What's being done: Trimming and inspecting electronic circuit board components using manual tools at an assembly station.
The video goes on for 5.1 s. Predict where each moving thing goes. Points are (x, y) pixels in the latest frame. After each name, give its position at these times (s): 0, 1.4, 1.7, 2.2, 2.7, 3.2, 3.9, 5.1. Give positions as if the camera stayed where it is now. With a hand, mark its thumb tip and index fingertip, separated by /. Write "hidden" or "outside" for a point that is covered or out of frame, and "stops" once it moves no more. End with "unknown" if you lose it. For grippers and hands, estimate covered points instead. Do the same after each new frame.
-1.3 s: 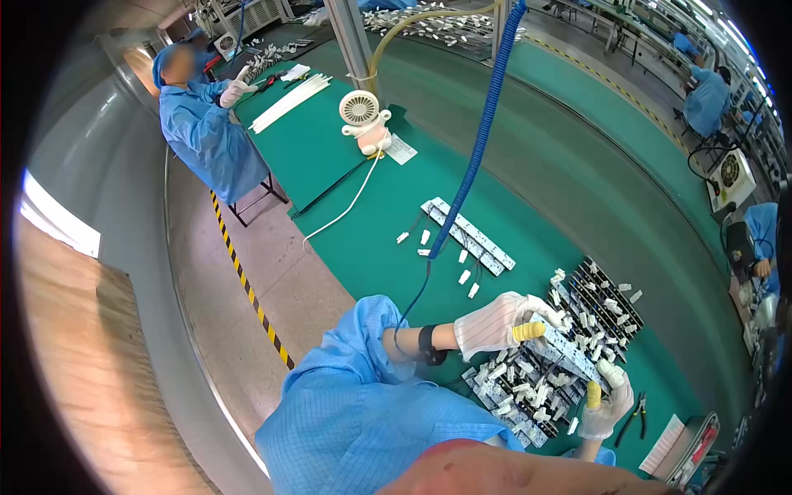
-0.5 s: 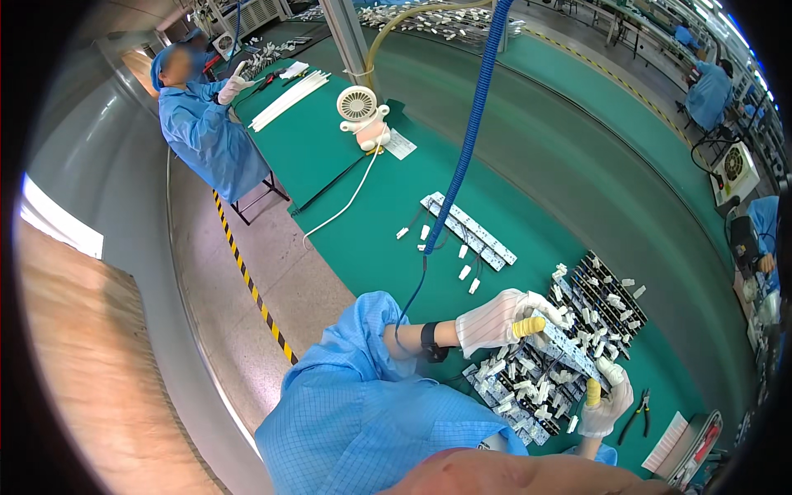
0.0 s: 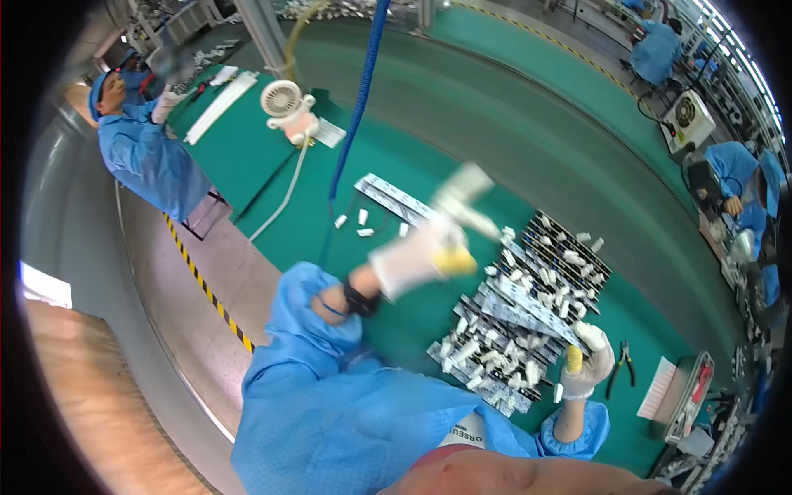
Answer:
left hand: (472, 249)/(490, 198) (526, 286)/(532, 285) (517, 292)/(526, 288) (520, 293)/(524, 291) stops

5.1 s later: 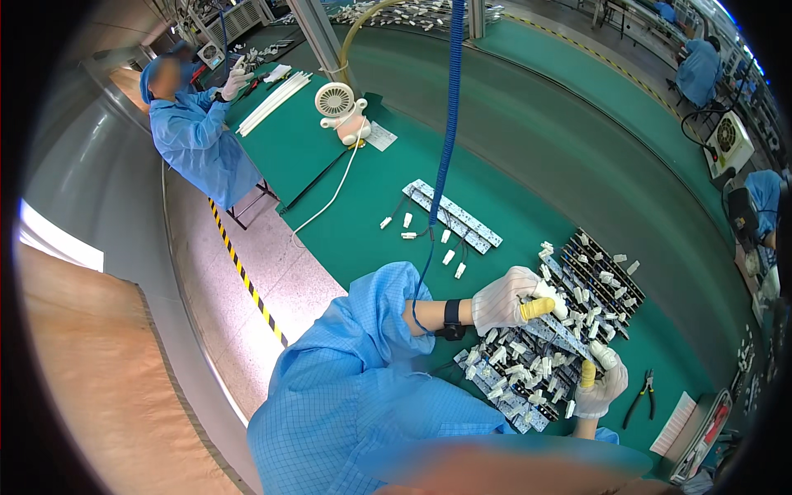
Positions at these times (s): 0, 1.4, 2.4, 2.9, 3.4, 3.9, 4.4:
long white LED circuit board with wired connectors: (567, 335) (567, 335) (580, 327) (593, 304) stops
left hand: (548, 308)/(554, 311) (549, 307)/(555, 311) (562, 290)/(567, 300) (538, 254)/(555, 271) (534, 256)/(547, 269) stops
right hand: (583, 358)/(595, 349) (583, 358)/(595, 349) (590, 355)/(610, 335) (681, 366)/(694, 352) (665, 347)/(696, 307) (662, 322)/(690, 283) (657, 320)/(686, 277)

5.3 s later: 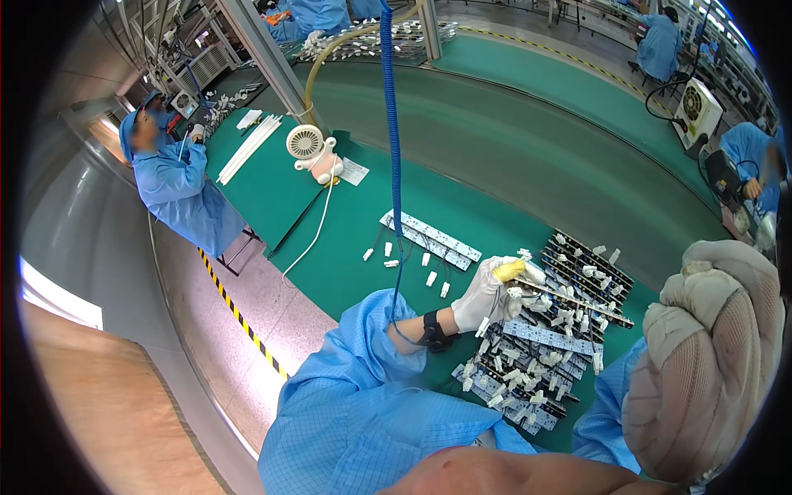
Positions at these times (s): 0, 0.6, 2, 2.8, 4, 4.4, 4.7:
long white LED circuit board with wired connectors: (575, 301) (574, 301) (579, 302) (572, 296) (577, 269) (577, 301) (573, 291)
left hand: (514, 265)/(531, 273) (514, 260)/(530, 272) (517, 262)/(534, 277) (507, 257)/(540, 279) (502, 242)/(526, 246) (552, 299)/(547, 237) (526, 287)/(533, 248)
right hand: (608, 303)/(628, 253) (612, 324)/(637, 272) (621, 378)/(647, 335) (587, 323)/(605, 322) (636, 339)/(664, 311) (640, 320)/(633, 309) (636, 308)/(629, 300)

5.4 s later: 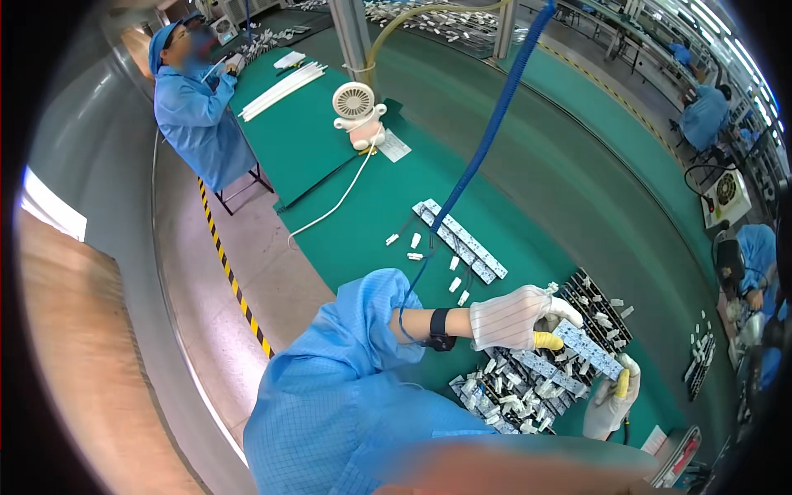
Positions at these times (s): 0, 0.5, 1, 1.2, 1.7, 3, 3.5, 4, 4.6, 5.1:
long white LED circuit board with wired connectors: (588, 348) (592, 354) (591, 350) (591, 352) (590, 353) (605, 315) (606, 289) (602, 308) stops
left hand: (561, 348)/(580, 320) (563, 351)/(584, 323) (562, 352)/(581, 324) (560, 355)/(579, 325) (559, 354)/(579, 325) (556, 291)/(575, 281) (541, 247)/(559, 247) (543, 261)/(560, 259) stops

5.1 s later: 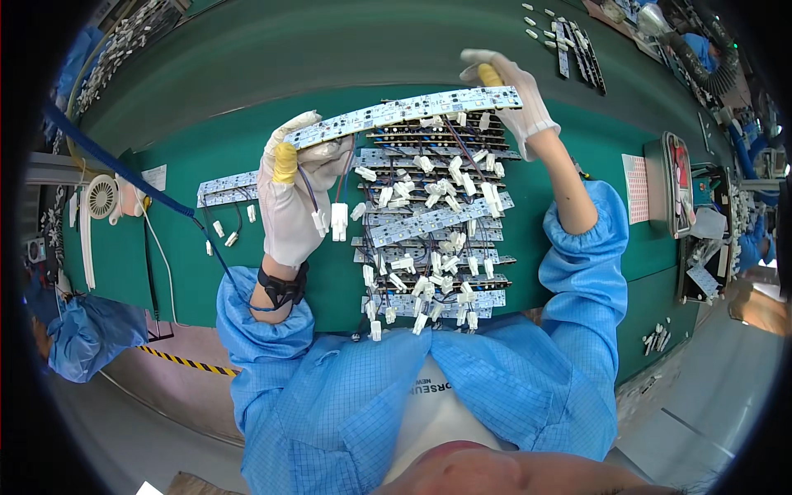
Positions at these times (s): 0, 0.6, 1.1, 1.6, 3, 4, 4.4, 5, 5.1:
long white LED circuit board with wired connectors: (405, 109) (402, 121) (404, 122) (417, 126) (453, 174) (455, 172) (443, 164) (434, 171) (431, 170)
left hand: (278, 143)/(310, 112) (294, 150)/(333, 120) (284, 165)/(336, 117) (294, 153)/(347, 117) (378, 226)/(362, 157) (334, 175)/(318, 130) (332, 177)/(309, 129) (343, 160)/(333, 122) (342, 159)/(329, 125)
right hand: (476, 74)/(467, 56) (431, 88)/(423, 81) (504, 96)/(491, 58) (543, 151)/(555, 115) (569, 177)/(538, 143) (566, 193)/(534, 147) (549, 174)/(527, 138) (541, 202)/(522, 156) (541, 197)/(522, 156)

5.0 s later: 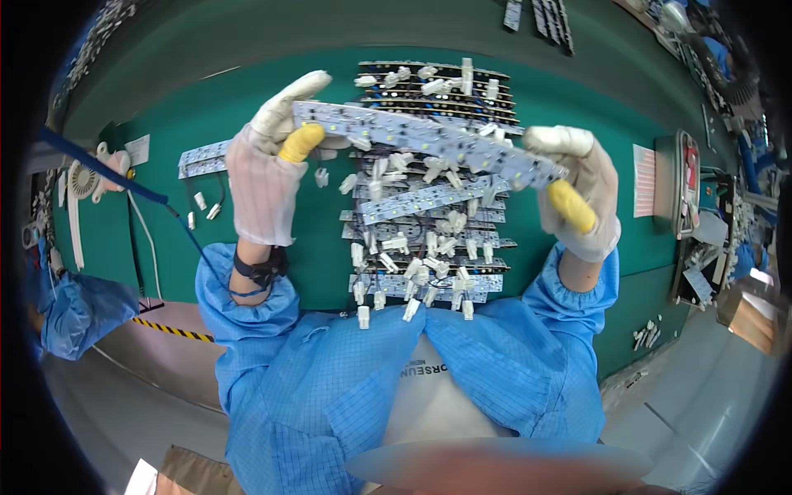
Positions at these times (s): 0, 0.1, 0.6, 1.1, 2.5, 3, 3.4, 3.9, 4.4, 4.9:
long white LED circuit board with wired connectors: (433, 139) (429, 137) (434, 130) (429, 137) (431, 118) (459, 110) (469, 113) (434, 121) (426, 126) (358, 114)
left hand: (328, 121)/(321, 80) (328, 121)/(317, 83) (327, 142)/(322, 89) (304, 147)/(302, 89) (321, 137)/(331, 130) (357, 126)/(360, 113) (364, 128)/(367, 111) (315, 126)/(329, 100) (275, 123)/(315, 110) (240, 101)/(254, 82)
right hand: (553, 185)/(535, 131) (553, 179)/(534, 131) (566, 151)/(546, 110) (566, 172)/(537, 120) (564, 125)/(531, 118) (560, 114)/(537, 109) (576, 117)/(549, 113) (553, 145)/(533, 134) (550, 126)/(521, 155) (542, 159)/(517, 103)

